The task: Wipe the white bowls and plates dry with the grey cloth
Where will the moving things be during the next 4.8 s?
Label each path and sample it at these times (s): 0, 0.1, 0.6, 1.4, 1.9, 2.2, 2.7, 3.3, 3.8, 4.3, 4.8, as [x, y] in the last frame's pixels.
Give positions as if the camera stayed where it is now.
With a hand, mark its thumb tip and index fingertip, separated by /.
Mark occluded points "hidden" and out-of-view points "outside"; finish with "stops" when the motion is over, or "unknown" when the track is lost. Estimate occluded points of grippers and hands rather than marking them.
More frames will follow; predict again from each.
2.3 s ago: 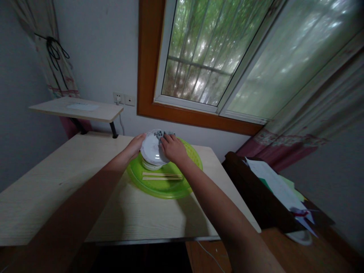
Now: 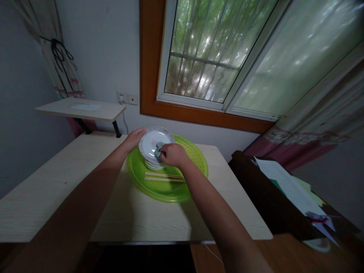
grey cloth: [159, 150] [154, 151] [151, 142] [152, 147] [161, 143] [151, 153] [146, 152] [145, 147] [148, 139] [156, 133] [166, 137]
right hand: [162, 155]/[163, 154] [159, 158]/[157, 156] [158, 152]/[153, 147] [160, 151]/[157, 146] [160, 150]/[161, 149] [156, 154]/[151, 148] [150, 161]/[146, 155] [149, 158]/[145, 155] [149, 152]/[147, 143] [154, 147]/[152, 139] [162, 143]/[166, 143]

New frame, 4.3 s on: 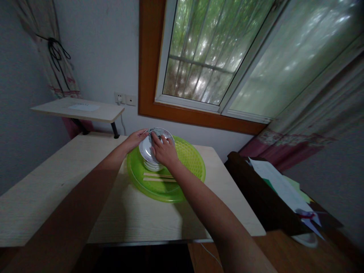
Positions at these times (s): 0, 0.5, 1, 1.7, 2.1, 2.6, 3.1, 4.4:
grey cloth: [155, 134] [165, 138] [153, 155] [144, 145] [151, 136] [156, 134] [156, 133] [146, 148]
left hand: [150, 133]/[153, 131] [148, 131]/[151, 130] [144, 128]/[150, 132] [144, 128]/[149, 135] [149, 135]/[151, 131] [149, 133]/[151, 131] [148, 132]/[151, 131] [143, 127]/[151, 134]
right hand: [153, 148]/[151, 140] [161, 144]/[164, 144] [153, 156]/[155, 158] [144, 153]/[144, 142] [150, 148]/[151, 136] [154, 146]/[155, 138] [153, 148]/[153, 138] [147, 157]/[141, 152]

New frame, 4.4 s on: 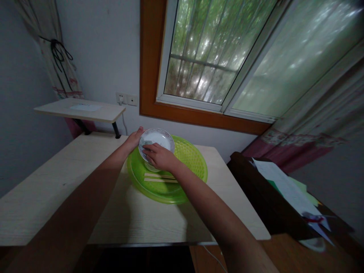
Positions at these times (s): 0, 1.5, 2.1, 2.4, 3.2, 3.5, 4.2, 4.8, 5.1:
grey cloth: [147, 148] [146, 144] [159, 133] [168, 141] [146, 146] [156, 137] [159, 154] [143, 147] [150, 138]
right hand: [147, 157]/[142, 153] [148, 156]/[141, 152] [155, 148]/[156, 137] [163, 144]/[166, 145] [147, 157]/[145, 155] [156, 149]/[153, 139] [162, 154]/[163, 153] [144, 159]/[139, 148] [148, 150]/[147, 138]

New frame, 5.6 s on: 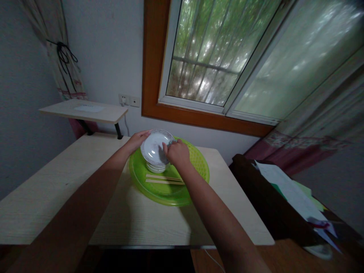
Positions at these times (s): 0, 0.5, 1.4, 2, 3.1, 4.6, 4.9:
grey cloth: [169, 146] [154, 163] [149, 151] [147, 147] [152, 139] stops
left hand: [151, 133]/[154, 132] [145, 127]/[156, 132] [147, 127]/[155, 132] [146, 127]/[155, 131] [150, 131]/[154, 132] [151, 132]/[153, 135] [147, 128]/[152, 137]
right hand: [163, 145]/[170, 149] [150, 158]/[147, 161] [149, 160]/[149, 150] [149, 160]/[145, 156] [150, 152]/[149, 147] [151, 152]/[148, 142] [149, 154]/[146, 143]

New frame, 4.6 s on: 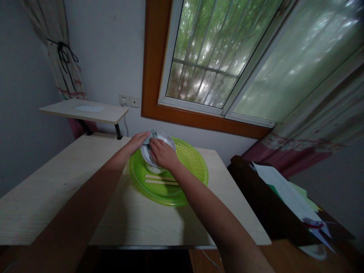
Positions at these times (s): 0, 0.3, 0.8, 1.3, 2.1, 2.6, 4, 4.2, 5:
grey cloth: [151, 138] [151, 137] [164, 137] [161, 156] [149, 144] [161, 155] [179, 151] [175, 155] [175, 157]
white plate with floral rim: [158, 149] [158, 149] [158, 148] [157, 148] [157, 148] [157, 148] [158, 153] [158, 155] [158, 158]
left hand: [151, 133]/[153, 135] [148, 129]/[152, 138] [152, 134]/[155, 132] [150, 131]/[154, 131] [146, 127]/[156, 133] [152, 132]/[154, 132] [147, 139]/[149, 138] [149, 140]/[150, 139] [149, 142]/[151, 141]
right hand: [151, 152]/[148, 143] [149, 155]/[146, 144] [156, 148]/[159, 139] [162, 150]/[165, 154] [149, 151]/[146, 145] [167, 157]/[168, 156] [182, 155]/[182, 155] [177, 160]/[179, 159] [177, 164]/[180, 161]

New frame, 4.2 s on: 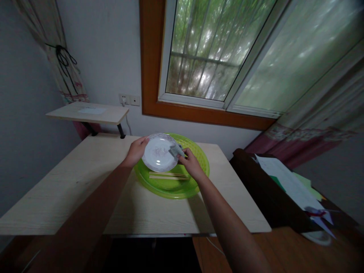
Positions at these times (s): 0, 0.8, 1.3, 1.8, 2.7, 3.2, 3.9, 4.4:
grey cloth: [176, 152] [177, 153] [179, 153] [182, 151] [171, 152] [158, 143] [160, 153] [168, 145]
white plate with floral rim: [160, 152] [161, 155] [162, 155] [165, 155] [162, 147] [168, 148] [167, 145] [166, 145]
left hand: [151, 138]/[152, 137] [151, 141]/[153, 139] [153, 142]/[154, 143] [154, 145]/[156, 146] [149, 147]/[153, 140] [157, 151]/[159, 140] stops
right hand: [178, 156]/[181, 156] [178, 160]/[181, 157] [180, 159]/[183, 157] [183, 157]/[187, 155] [179, 156]/[176, 149] [165, 145]/[160, 136] [166, 158]/[162, 157] [171, 149]/[167, 146]

